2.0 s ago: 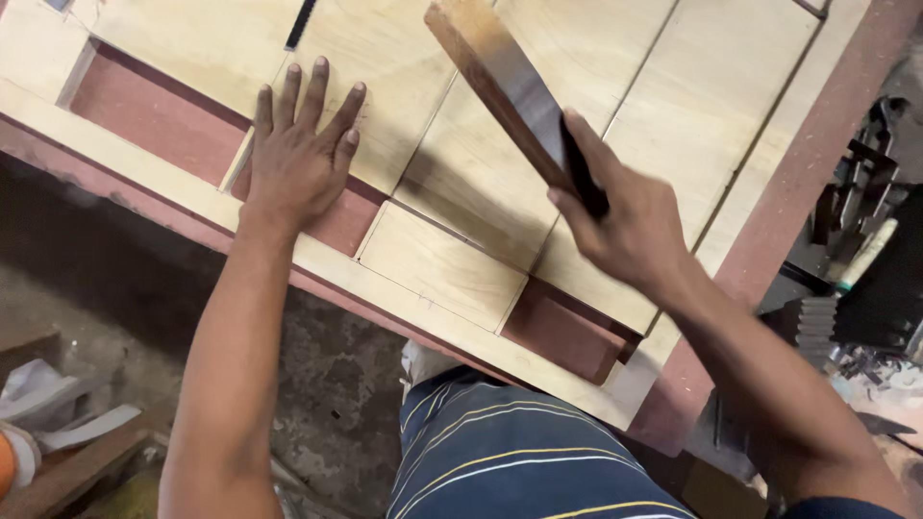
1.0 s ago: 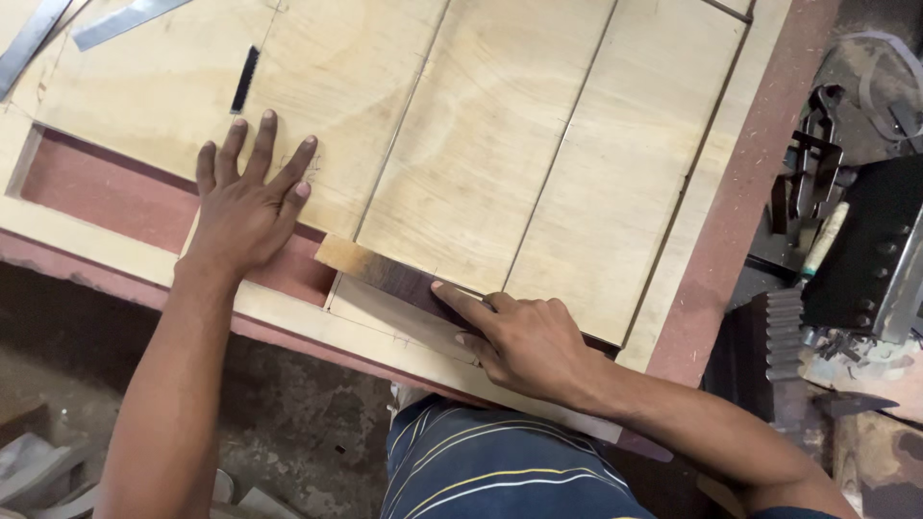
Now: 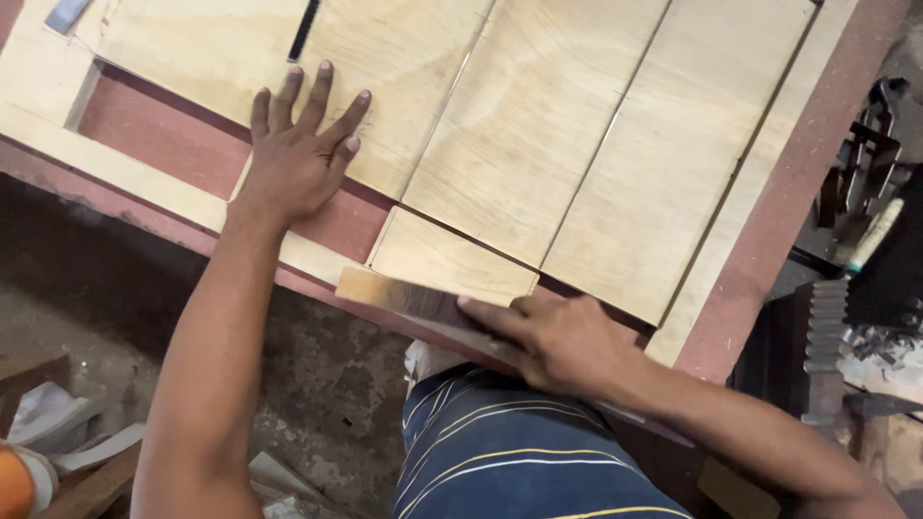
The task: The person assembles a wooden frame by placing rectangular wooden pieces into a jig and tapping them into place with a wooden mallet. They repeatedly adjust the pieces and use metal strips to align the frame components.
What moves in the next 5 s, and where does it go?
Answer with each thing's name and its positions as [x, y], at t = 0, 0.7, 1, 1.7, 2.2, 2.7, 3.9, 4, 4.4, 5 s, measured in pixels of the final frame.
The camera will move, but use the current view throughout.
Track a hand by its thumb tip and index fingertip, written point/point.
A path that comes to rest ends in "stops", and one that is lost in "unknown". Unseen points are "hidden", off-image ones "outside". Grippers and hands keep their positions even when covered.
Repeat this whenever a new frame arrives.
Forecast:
wooden mallet stick: [444, 313] [517, 153] [533, 120] outside [569, 58] [705, 40] outside outside [604, 17] [554, 134]
left hand: [358, 138]/[371, 99] [374, 98]/[350, 44] [397, 112]/[359, 40] [427, 170]/[360, 47] [425, 168]/[357, 46] [406, 52]/outside [386, 4]/outside [385, 4]/outside [373, 1]/outside outside
right hand: [499, 336]/[466, 289] [551, 218]/[564, 137] [574, 185]/[591, 115] [637, 6]/outside [580, 110]/[599, 22] [656, 22]/outside outside outside [567, 1]/[577, 6] [329, 75]/[331, 53]

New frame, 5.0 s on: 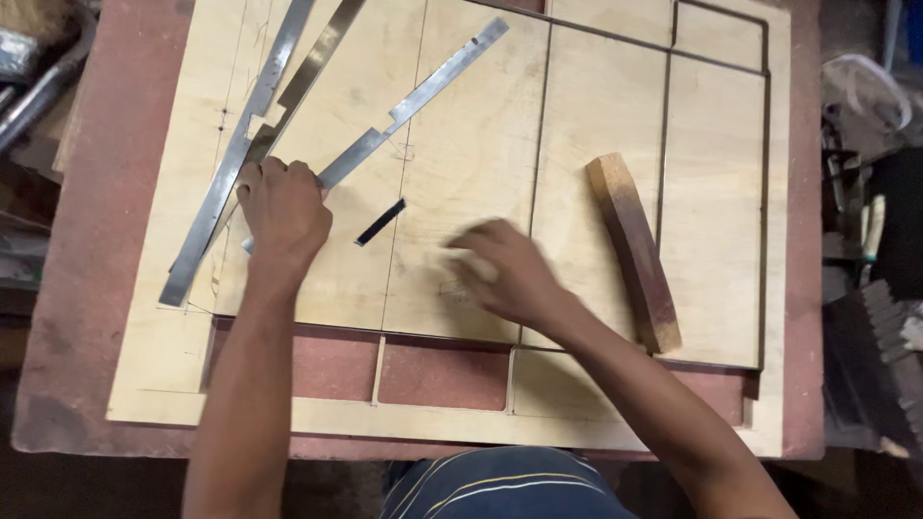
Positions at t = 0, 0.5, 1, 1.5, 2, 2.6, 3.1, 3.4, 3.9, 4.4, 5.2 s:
small black saw blade: [381, 222] [415, 232] [591, 282] [587, 289] stops
notched silver steel strip: [382, 134] [390, 125] [372, 133] [324, 170] [421, 268] [476, 347] [563, 361] [547, 357] [524, 362] [503, 364] [502, 360]
left hand: [319, 192]/[307, 184] [315, 198]/[311, 197] [303, 220]/[298, 212] [247, 255]/[246, 239] [304, 333]/[319, 295] [294, 376]/[278, 343] [379, 381]/[363, 351] [344, 366]/[341, 344] [313, 384]/[310, 355] [314, 375]/[306, 349] [318, 394]/[331, 379]
right hand: [451, 268]/[448, 249] [432, 244]/[439, 240] [596, 287]/[602, 281] [639, 257]/[650, 246] [593, 275]/[594, 226] [634, 314]/[621, 300] [723, 317]/[719, 298] [711, 337]/[704, 319] [681, 350]/[673, 331] [662, 352]/[659, 327] [700, 298]/[693, 285]

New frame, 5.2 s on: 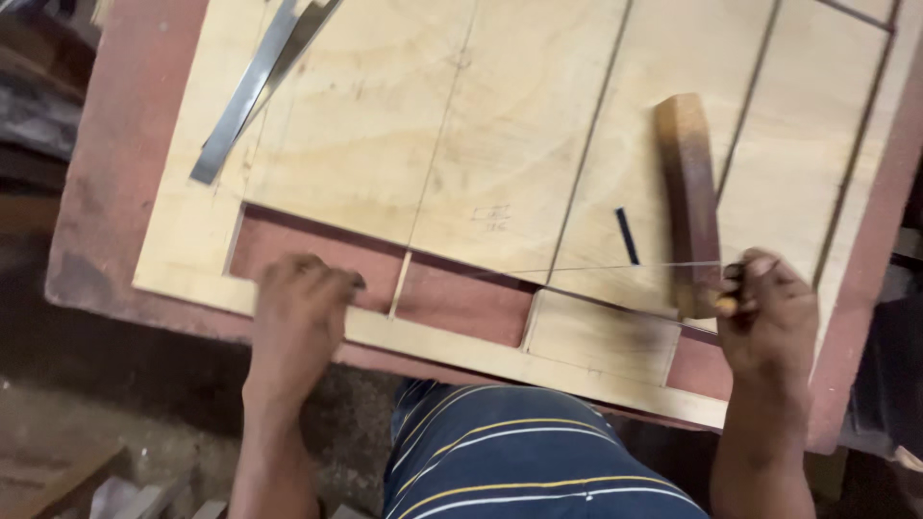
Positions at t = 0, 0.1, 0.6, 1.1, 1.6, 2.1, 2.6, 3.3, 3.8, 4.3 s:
wooden mallet stick: [689, 206] [689, 206] [683, 197] [880, 272] [889, 318] [862, 211] [795, 190] outside outside [540, 15]
notched silver steel strip: [537, 271] [578, 269] [605, 110] [673, 109] [674, 119] [625, 67] [462, 54] [477, 41] [472, 44] [472, 57]
left hand: [337, 287]/[352, 275] [387, 313]/[406, 303] [522, 228]/[518, 199] [608, 224]/[598, 210] [609, 226]/[599, 220] [534, 194]/[521, 167] [418, 184]/[416, 148] [437, 189]/[431, 143] [434, 178]/[433, 143] [432, 168]/[432, 139]
right hand: [753, 260]/[746, 246] [831, 213]/[817, 206] [672, 247]/[728, 216] [835, 312]/[817, 269] [889, 307]/[899, 293] [771, 264]/[780, 254] [725, 259]/[722, 246] outside [635, 22]/outside [585, 89]/outside

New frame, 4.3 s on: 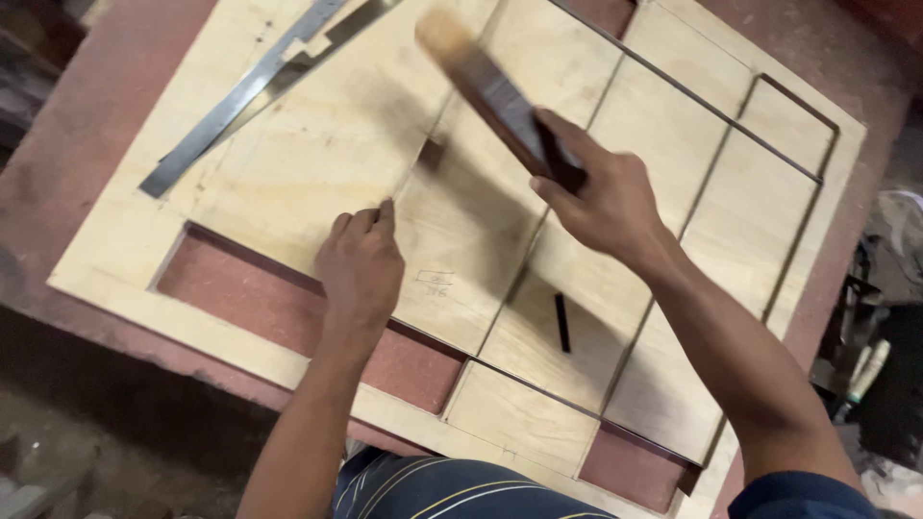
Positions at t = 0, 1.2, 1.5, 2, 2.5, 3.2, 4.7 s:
wooden mallet stick: [508, 112] [479, 242] [478, 258] [548, 141] [470, 266] [404, 375] [546, 126]
left hand: [382, 227]/[387, 201] [321, 285]/[298, 256] [316, 285]/[297, 262] [310, 281]/[296, 259] [296, 257]/[301, 252] [293, 254]/[294, 251] [377, 260]/[358, 164]
right hand: [532, 189]/[543, 110] [511, 285]/[514, 218] [512, 278]/[517, 238] [559, 184]/[557, 123] [535, 322]/[512, 279] [466, 425]/[429, 382] [551, 181]/[589, 108]

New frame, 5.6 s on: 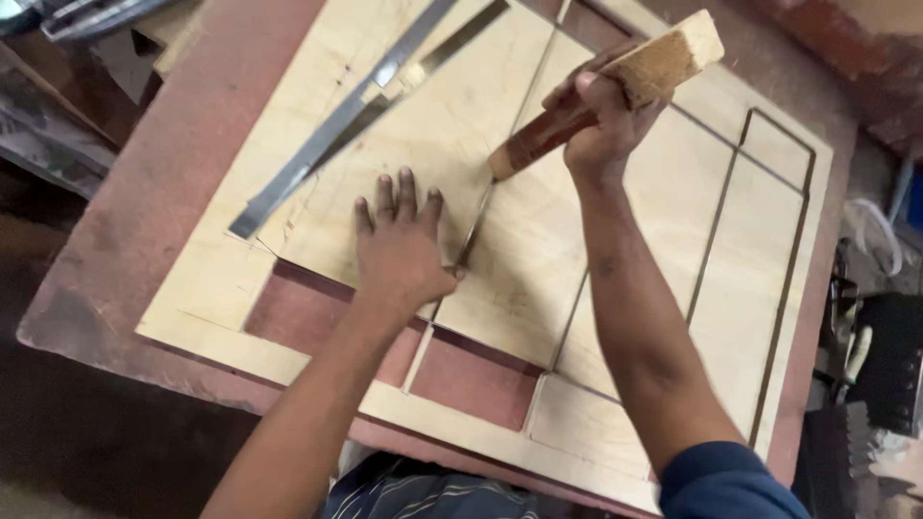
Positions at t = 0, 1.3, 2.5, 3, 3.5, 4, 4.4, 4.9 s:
wooden mallet stick: [598, 98] [694, 267] [706, 288] stops
notched silver steel strip: [365, 89] [380, 67] [591, 191] [610, 211] [630, 232] [650, 253] [566, 191] [542, 221]
notched dark steel strip: [414, 78] [400, 73] [623, 184] [898, 512] outside [695, 336] [561, 194] [548, 222]
left hand: [460, 274]/[432, 185] [306, 165]/[299, 167] [541, 256]/[528, 266] [747, 511]/[739, 514] [774, 518]/[769, 516] [615, 416]/[591, 420] [503, 254]/[489, 228] [506, 259]/[511, 233]
right hand: [596, 73]/[611, 45] [689, 309]/[715, 307] [703, 413]/[699, 398] [864, 514]/[850, 506] outside outside outside/[815, 509] outside/[777, 488]

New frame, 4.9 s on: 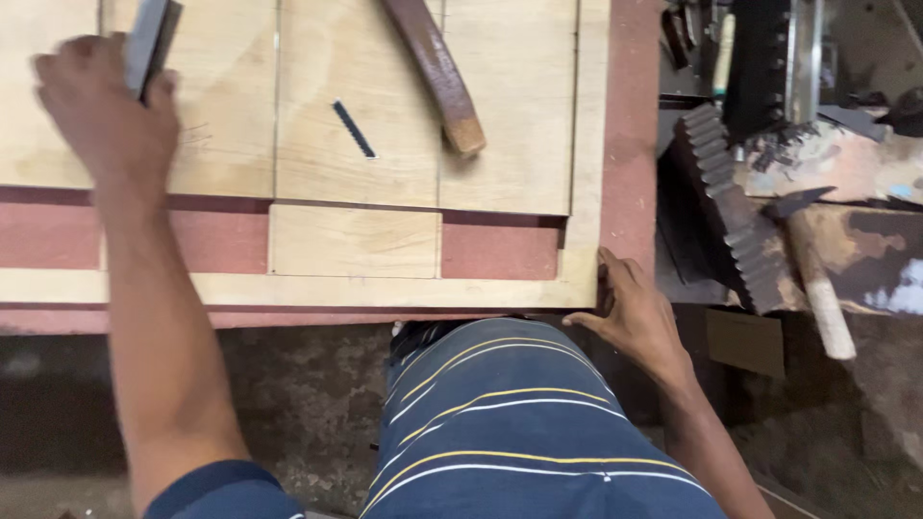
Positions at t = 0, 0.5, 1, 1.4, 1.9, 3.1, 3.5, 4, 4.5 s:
notched silver steel strip: [147, 32] outside outside outside outside outside hidden hidden hidden
notched dark steel strip: [169, 32] outside outside outside outside outside hidden hidden hidden
U-shaped bent steel strip: hidden hidden hidden outside [500, 103] [381, 255] [326, 226] [318, 210] [312, 204]
large slotted plywood board: [252, 87] [310, 30] outside outside outside [310, 143] [280, 112] [269, 117] [269, 117]
left hand: [159, 101]/[124, 61] [324, 273]/[277, 237] [322, 267]/[288, 258] [311, 255]/[257, 244] [298, 239]/[261, 221] [401, 268]/[414, 246] [346, 216]/[359, 211] [335, 211]/[348, 204] [337, 208]/[346, 200]
right hand: [570, 325]/[600, 249] [587, 287]/[616, 235] [696, 75]/[703, 79] outside [581, 127]/[585, 117] [508, 271]/[516, 242] [449, 255]/[464, 223] [448, 232]/[444, 212] [391, 219]/[377, 193]

